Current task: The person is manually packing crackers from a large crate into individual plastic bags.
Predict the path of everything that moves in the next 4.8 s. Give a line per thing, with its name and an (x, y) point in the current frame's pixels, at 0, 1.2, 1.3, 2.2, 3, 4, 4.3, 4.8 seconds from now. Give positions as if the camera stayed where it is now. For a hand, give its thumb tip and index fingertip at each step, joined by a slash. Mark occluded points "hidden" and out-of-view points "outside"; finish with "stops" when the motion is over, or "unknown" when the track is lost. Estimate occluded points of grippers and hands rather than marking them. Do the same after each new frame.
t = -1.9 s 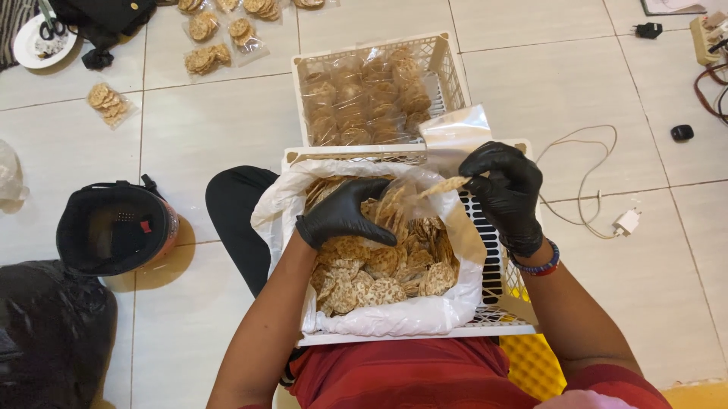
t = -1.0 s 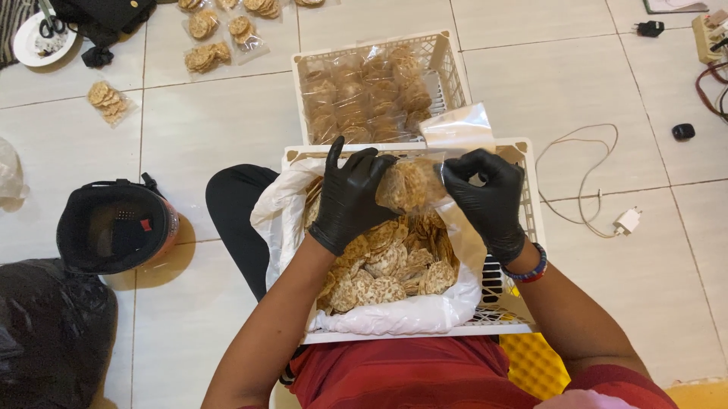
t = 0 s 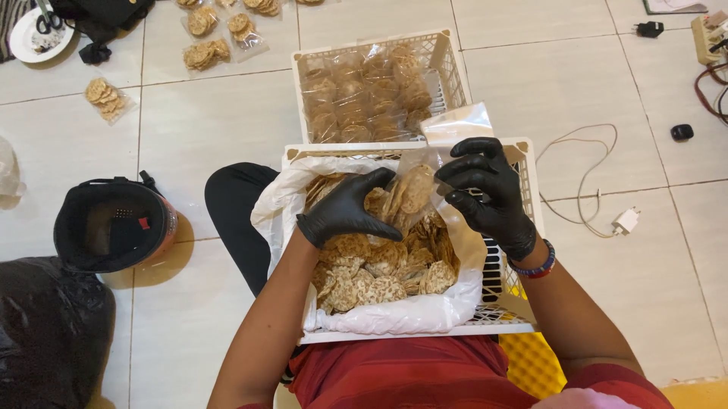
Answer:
clear plastic bag of crackers: (412, 191) (381, 162) (382, 162) (384, 162) (373, 149) stops
round cracker: hidden hidden hidden hidden (423, 244) (422, 215) (416, 208) (426, 179)
left hand: (401, 242)/(397, 177) (392, 221)/(387, 173) (391, 221)/(388, 171) (392, 221)/(389, 173) (391, 200)/(379, 156) (392, 199)/(377, 157) (391, 197)/(369, 138) (395, 198)/(373, 132)
right hand: (443, 193)/(442, 188) (380, 250)/(400, 231) (377, 252)/(398, 234) (397, 254)/(390, 243) (416, 224)/(414, 227) (433, 213)/(435, 199) (460, 202)/(439, 184) (450, 188)/(448, 197)

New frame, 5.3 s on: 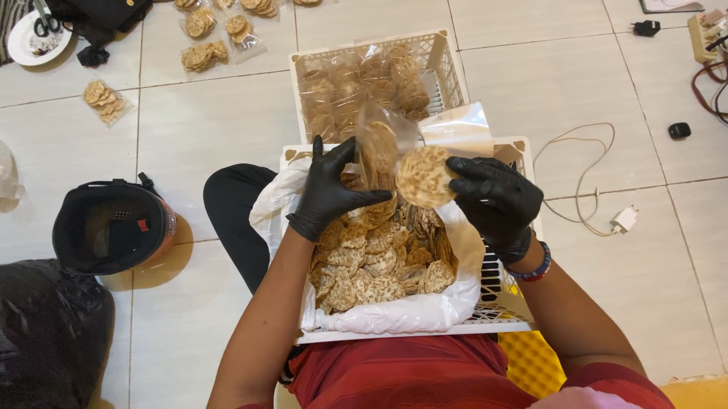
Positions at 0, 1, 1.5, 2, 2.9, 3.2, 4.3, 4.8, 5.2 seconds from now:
clear plastic bag of crackers: (382, 148) (390, 156) (358, 148) (359, 147) (389, 151) (392, 151) (385, 140) stops
round cracker: (427, 176) (392, 156) hidden hidden hidden hidden hidden hidden hidden
round cracker: hidden hidden hidden hidden hidden hidden (406, 208) (405, 212) (402, 194)
left hand: (392, 199)/(372, 144) (394, 202)/(376, 149) (380, 202)/(364, 136) (381, 183)/(372, 147) (391, 209)/(372, 145) (392, 210)/(377, 146) (390, 188)/(364, 143) stops
right hand: (448, 182)/(451, 188) (460, 154)/(458, 143) (399, 233)/(391, 223) (397, 251)/(382, 231) (399, 251)/(387, 231) (392, 247)/(385, 233) (421, 204)/(427, 209) (428, 209)/(422, 204) (426, 208)/(419, 206)

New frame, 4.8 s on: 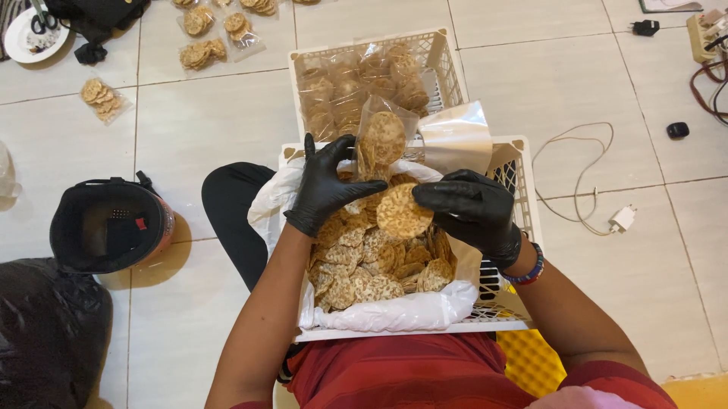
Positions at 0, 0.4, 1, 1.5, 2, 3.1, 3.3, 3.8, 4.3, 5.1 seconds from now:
clear plastic bag of crackers: (383, 139) (384, 136) (384, 138) (396, 166) (397, 176) (405, 195) (406, 196) (408, 200) (408, 196) (406, 203)
round cracker: (404, 210) (401, 192) (395, 205) (452, 141) (426, 166) hidden hidden hidden hidden hidden
left hand: (389, 188)/(363, 141) (386, 186)/(361, 140) (384, 189)/(362, 139) (394, 210)/(380, 147) (395, 215)/(386, 153) (398, 255)/(408, 183) (398, 247)/(406, 178) (392, 244)/(405, 185) (390, 239)/(401, 182) (391, 243)/(403, 189)
right hand: (426, 207)/(421, 202) (425, 207)/(418, 205) (419, 210)/(410, 194) (471, 153)/(466, 164) (436, 167)/(454, 168) (433, 185)/(432, 177) (431, 206)/(431, 187) (435, 176)/(434, 172) (448, 197)/(442, 203) (447, 207)/(441, 201)

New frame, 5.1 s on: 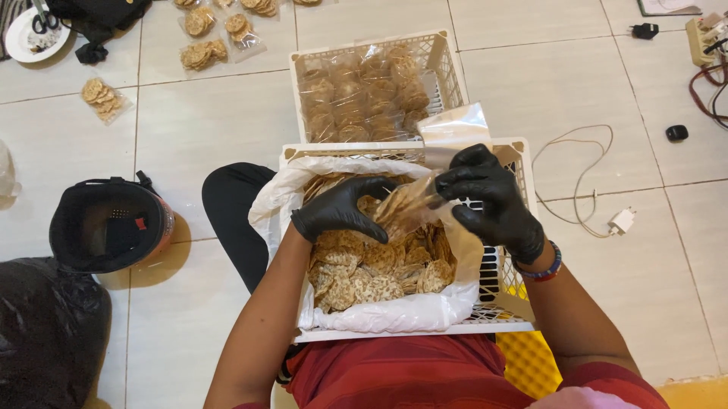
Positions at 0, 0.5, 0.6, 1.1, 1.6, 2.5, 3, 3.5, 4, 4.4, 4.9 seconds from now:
right hand: (449, 208)/(443, 202) (440, 207)/(427, 203) (447, 194)/(429, 193) (427, 184)/(430, 168) (429, 191)/(431, 173) (435, 204)/(440, 196) (430, 221)/(436, 204) (441, 202)/(440, 195) (435, 212)/(439, 212) (436, 205)/(436, 195) (454, 178)/(453, 173)

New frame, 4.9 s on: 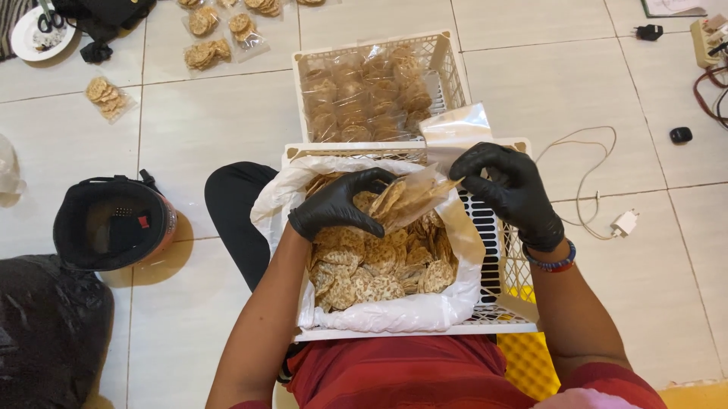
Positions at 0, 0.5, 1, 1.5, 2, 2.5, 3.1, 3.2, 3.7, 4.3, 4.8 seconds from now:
round cracker: (438, 190) (448, 172) (439, 187) (408, 183) hidden hidden hidden hidden hidden hidden hidden
left hand: (387, 239)/(398, 182) (393, 233)/(400, 172) (395, 236)/(399, 172) (397, 229)/(396, 167) (403, 236)/(401, 175) (403, 239)/(400, 170) (402, 235)/(399, 164) (397, 230)/(398, 166) (400, 240)/(410, 182) (400, 217)/(410, 171) (399, 210)/(410, 169)
right hand: (456, 178)/(455, 173) (465, 156)/(469, 144) (449, 160)/(457, 162) (438, 198)/(429, 178) (418, 201)/(414, 185) (411, 210)/(412, 197) (418, 210)/(418, 197) (423, 200)/(425, 193) (424, 194)/(435, 188) (427, 184)/(437, 174) (435, 175)/(443, 168)

